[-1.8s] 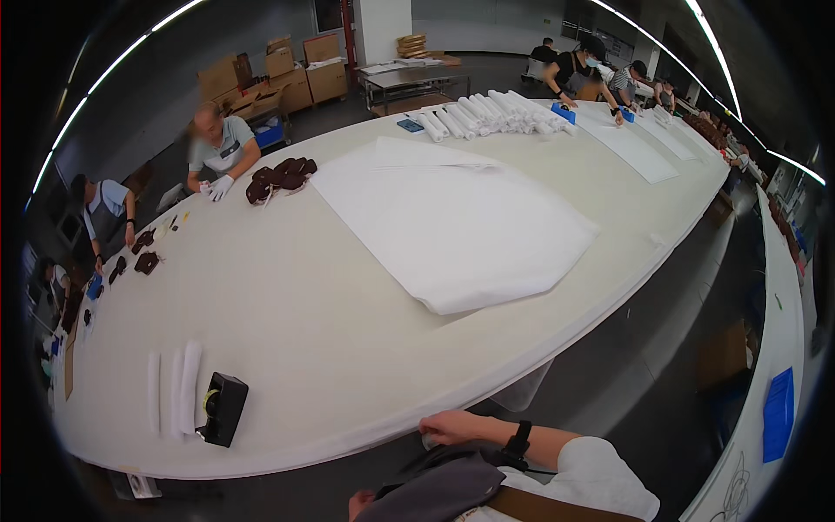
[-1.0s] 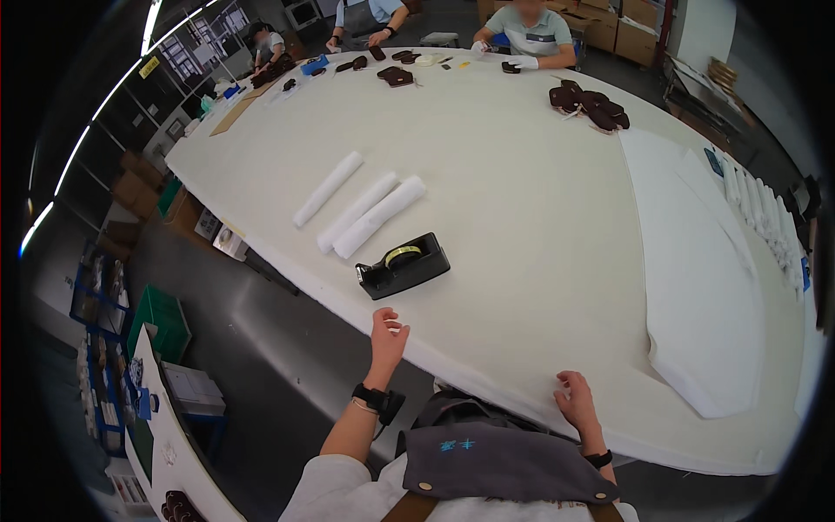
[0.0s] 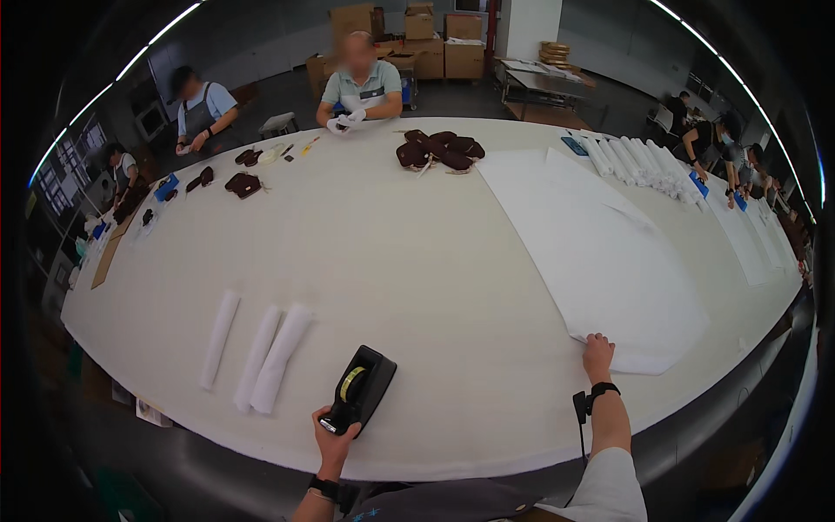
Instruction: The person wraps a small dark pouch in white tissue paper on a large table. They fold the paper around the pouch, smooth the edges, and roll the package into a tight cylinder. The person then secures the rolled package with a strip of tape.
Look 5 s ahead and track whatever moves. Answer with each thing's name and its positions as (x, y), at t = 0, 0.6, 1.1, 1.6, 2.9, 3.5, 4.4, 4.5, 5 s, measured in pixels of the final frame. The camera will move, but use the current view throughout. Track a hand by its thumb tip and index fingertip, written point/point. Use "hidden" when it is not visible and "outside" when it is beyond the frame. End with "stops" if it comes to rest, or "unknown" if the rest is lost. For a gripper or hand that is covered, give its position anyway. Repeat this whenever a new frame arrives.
black tape dispenser: (361, 389) (396, 358) (577, 331) (665, 329) (672, 331) stops
white tissue paper sheet: (598, 254) (542, 318) (561, 328) (561, 328) (561, 328) (520, 278) (540, 296) (531, 312) (544, 335)
left hand: (358, 427)/(330, 411) (374, 398)/(355, 382) (542, 358)/(525, 337) (654, 359)/(644, 338) (397, 307)/(402, 313) (324, 494)/(332, 497) (394, 436)/(392, 439) (392, 427)/(391, 428) (403, 417)/(409, 424)
right hand: (589, 347)/(588, 342) (435, 410)/(431, 404) (553, 391)/(570, 366) (658, 359)/(661, 349) (596, 328)/(603, 301) (584, 238)/(585, 237) (603, 267)/(610, 268) (603, 261)/(614, 251) (505, 471)/(479, 446)

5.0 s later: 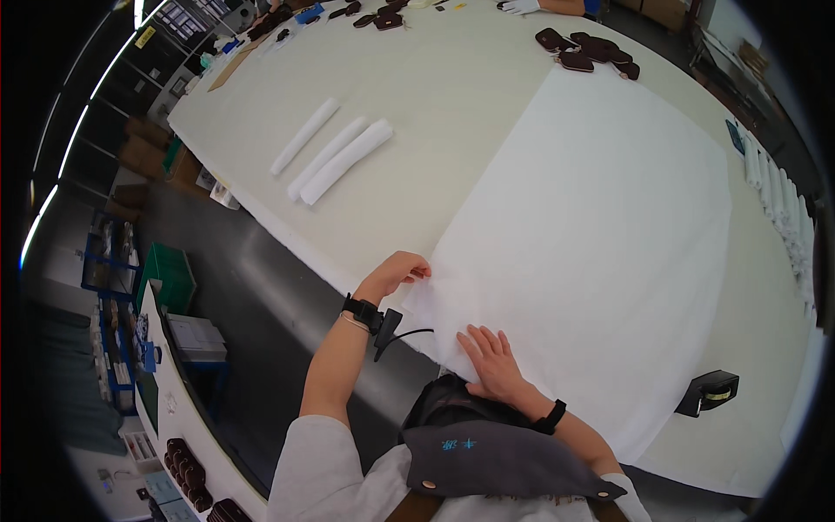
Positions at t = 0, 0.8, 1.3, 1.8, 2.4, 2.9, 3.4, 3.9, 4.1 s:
white tissue paper sheet: (594, 261) (553, 252) (546, 234) (546, 234) (606, 269) (623, 261) (635, 236) (643, 238) (647, 231)
left hand: (424, 263)/(425, 274) (351, 313)/(346, 317) (322, 220)/(311, 203) (359, 190)/(348, 167) (451, 252)/(435, 240) (446, 214)/(433, 215) (456, 224)/(445, 227) (452, 230)/(442, 224) (437, 265)/(430, 256)
right hand: (472, 380)/(467, 336) (473, 365)/(475, 343) (470, 368)/(476, 337) (486, 354)/(493, 329) (625, 424)/(649, 428) (647, 389)/(652, 395) (650, 397)/(652, 403) (653, 392)/(659, 398) (649, 418)/(665, 421)

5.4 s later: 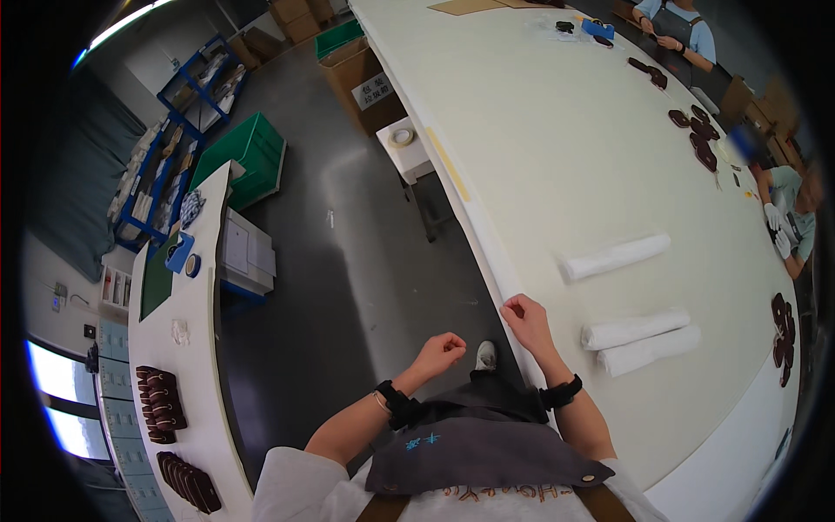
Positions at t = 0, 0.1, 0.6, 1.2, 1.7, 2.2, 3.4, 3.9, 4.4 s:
strip of yellowish masking tape: (447, 163) (447, 163) (454, 164) (427, 137) (438, 178) (454, 398) outside outside outside
left hand: (463, 350)/(463, 349) (458, 333)/(458, 332) (431, 247)/(434, 249) (438, 168)/(449, 177) (443, 179)/(451, 183) (486, 318)/(493, 323) outside outside outside
right hand: (503, 308)/(507, 307) (483, 262)/(491, 265) (490, 225)/(497, 233) (453, 200)/(453, 209) (446, 260)/(443, 269) (424, 471)/(419, 471) outside outside outside

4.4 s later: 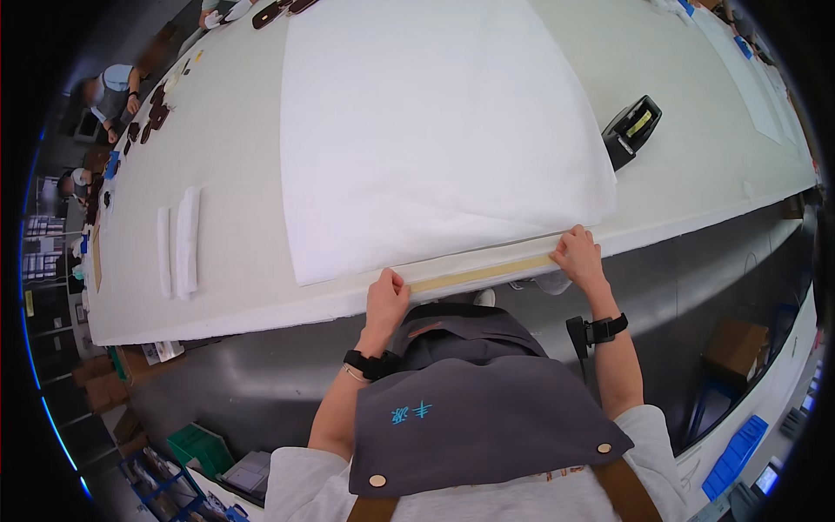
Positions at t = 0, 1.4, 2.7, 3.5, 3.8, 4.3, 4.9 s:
thick white paper roll: (190, 240) (190, 240) (189, 222) (212, 215) (225, 229) (261, 207) (226, 228)
medium white paper roll: (181, 249) (181, 249) (176, 238) (187, 223) (199, 227) (239, 230) (217, 242)
thin white paper roll: (164, 252) (164, 252) (164, 252) (169, 241) (177, 230) (230, 236) (206, 247)
left hand: (405, 283)/(399, 287) (392, 247)/(380, 218) (204, 245)/(172, 245) (211, 237)/(186, 233) (195, 253)/(183, 253) (255, 263)/(238, 247) (230, 287)/(232, 283)
right hand: (554, 257)/(562, 254) (630, 176)/(632, 159) (425, 223)/(418, 213) (374, 248)/(366, 241) (369, 251)/(361, 246) (282, 236)/(286, 205) (287, 267)/(282, 248)

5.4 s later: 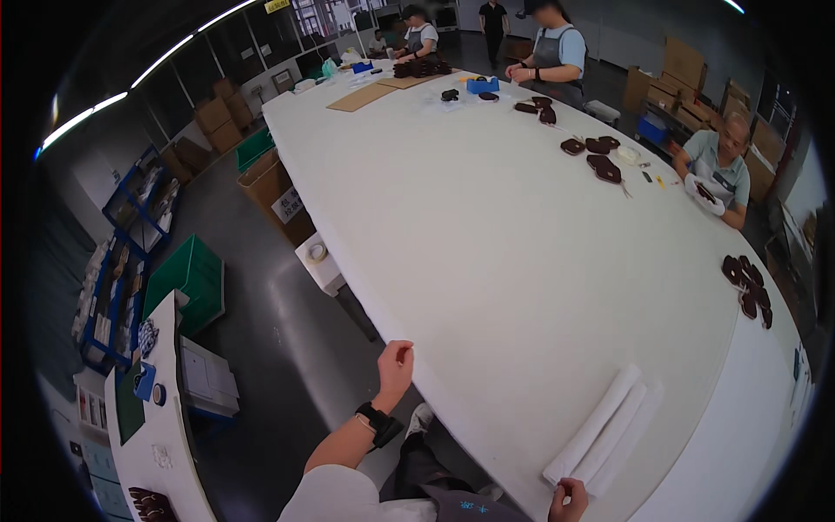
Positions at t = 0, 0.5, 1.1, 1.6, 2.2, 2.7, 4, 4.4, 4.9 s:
white tissue paper sheet: (737, 424) (737, 424) (737, 424) (737, 424) (737, 424) (737, 424) (720, 483) (726, 466) (728, 470)
roll of masking tape: (317, 251) (317, 251) (320, 260) (424, 451) outside outside hidden hidden hidden
left hand: (409, 350)/(409, 346) (341, 285)/(328, 273) (326, 279)/(325, 277) (394, 441)/(401, 439) outside outside outside (626, 515)/(638, 509) (618, 501)/(639, 493)
right hand: (561, 489)/(562, 482) (511, 448)/(512, 447) (509, 459)/(505, 457) (440, 458)/(446, 444) outside outside outside outside outside

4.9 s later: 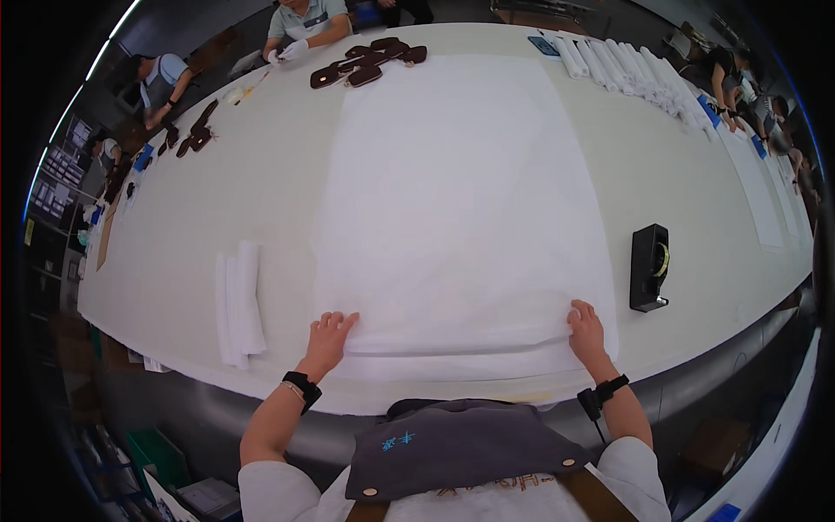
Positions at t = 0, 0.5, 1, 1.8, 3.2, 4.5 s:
white tissue paper sheet: (463, 209) (450, 213) (451, 195) (449, 168) (445, 179) (467, 203)
left hand: (334, 339)/(353, 318) (330, 329)/(339, 308) (320, 305)/(326, 295) (330, 258)/(335, 243) (335, 251)/(342, 241) (369, 284)/(393, 256)
right hand: (577, 329)/(570, 316) (606, 316)/(599, 308) (597, 304)/(587, 283) (581, 243)/(571, 215) (595, 251)/(588, 240) (568, 291)/(551, 259)

